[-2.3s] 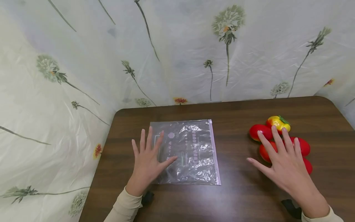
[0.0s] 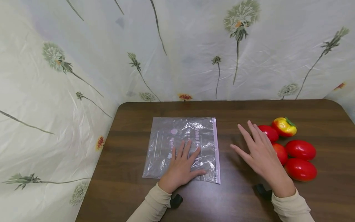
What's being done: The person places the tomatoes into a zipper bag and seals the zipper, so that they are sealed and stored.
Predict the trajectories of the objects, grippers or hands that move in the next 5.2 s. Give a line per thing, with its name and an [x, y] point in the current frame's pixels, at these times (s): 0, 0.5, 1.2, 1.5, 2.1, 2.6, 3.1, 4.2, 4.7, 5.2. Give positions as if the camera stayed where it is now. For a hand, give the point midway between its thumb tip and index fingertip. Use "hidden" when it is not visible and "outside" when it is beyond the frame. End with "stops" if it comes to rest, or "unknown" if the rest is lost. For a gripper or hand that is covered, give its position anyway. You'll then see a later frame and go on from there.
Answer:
right hand: [241, 136] [237, 135] [229, 138] [225, 137] [222, 132] stops

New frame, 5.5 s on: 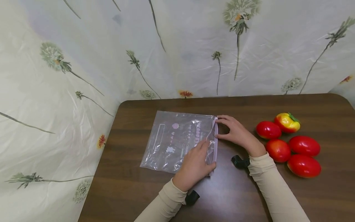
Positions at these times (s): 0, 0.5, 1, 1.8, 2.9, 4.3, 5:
clear zipper bag: [181, 142] [181, 141] [180, 140] [180, 136] [180, 133] stops
left hand: [218, 149] [215, 145] [215, 148] [213, 142] [211, 140] stops
right hand: [221, 128] [221, 128] [221, 128] [220, 127] [229, 124] [278, 145] [277, 149]

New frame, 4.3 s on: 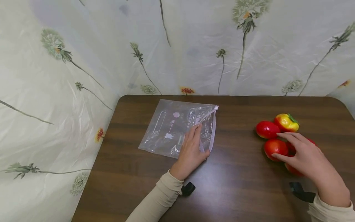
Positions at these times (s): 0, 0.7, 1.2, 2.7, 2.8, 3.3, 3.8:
round orange-red tomato: [276, 149] [275, 149] [261, 145] [227, 134] [225, 133] [214, 129] [210, 127]
right hand: [278, 145] [276, 148] [266, 144] [235, 132] [233, 131] [221, 127] [216, 125]

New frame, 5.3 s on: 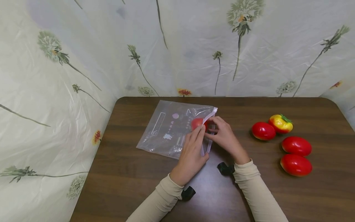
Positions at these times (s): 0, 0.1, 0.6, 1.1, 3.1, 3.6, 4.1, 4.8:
round orange-red tomato: [199, 125] [198, 125] [196, 124] [194, 123] [181, 114] stops
right hand: [210, 127] [210, 128] [208, 127] [207, 125] [196, 124] [198, 125] [203, 127] [217, 129]

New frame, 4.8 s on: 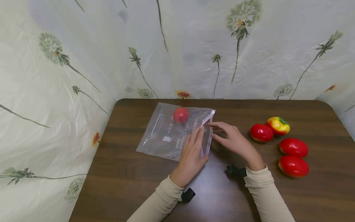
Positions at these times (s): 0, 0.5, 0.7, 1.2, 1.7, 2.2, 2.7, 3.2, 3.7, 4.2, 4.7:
oval red tomato: [261, 133] [261, 133] [261, 133] [261, 133] [262, 132] [261, 133] [260, 134] [259, 134] [256, 134] [250, 134] [244, 135]
right hand: [216, 130] [227, 131] [233, 133] [252, 130] [263, 131] [263, 132] [261, 133] [261, 133] [259, 133] [254, 134] [248, 134]

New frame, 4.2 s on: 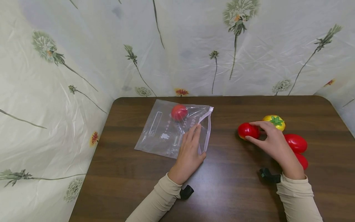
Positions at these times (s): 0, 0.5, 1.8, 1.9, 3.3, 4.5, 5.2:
oval red tomato: [248, 131] [242, 132] [217, 127] [216, 126] [205, 123] [199, 124] [196, 121]
right hand: [253, 131] [246, 131] [223, 127] [222, 126] [212, 122] [207, 124] [208, 121]

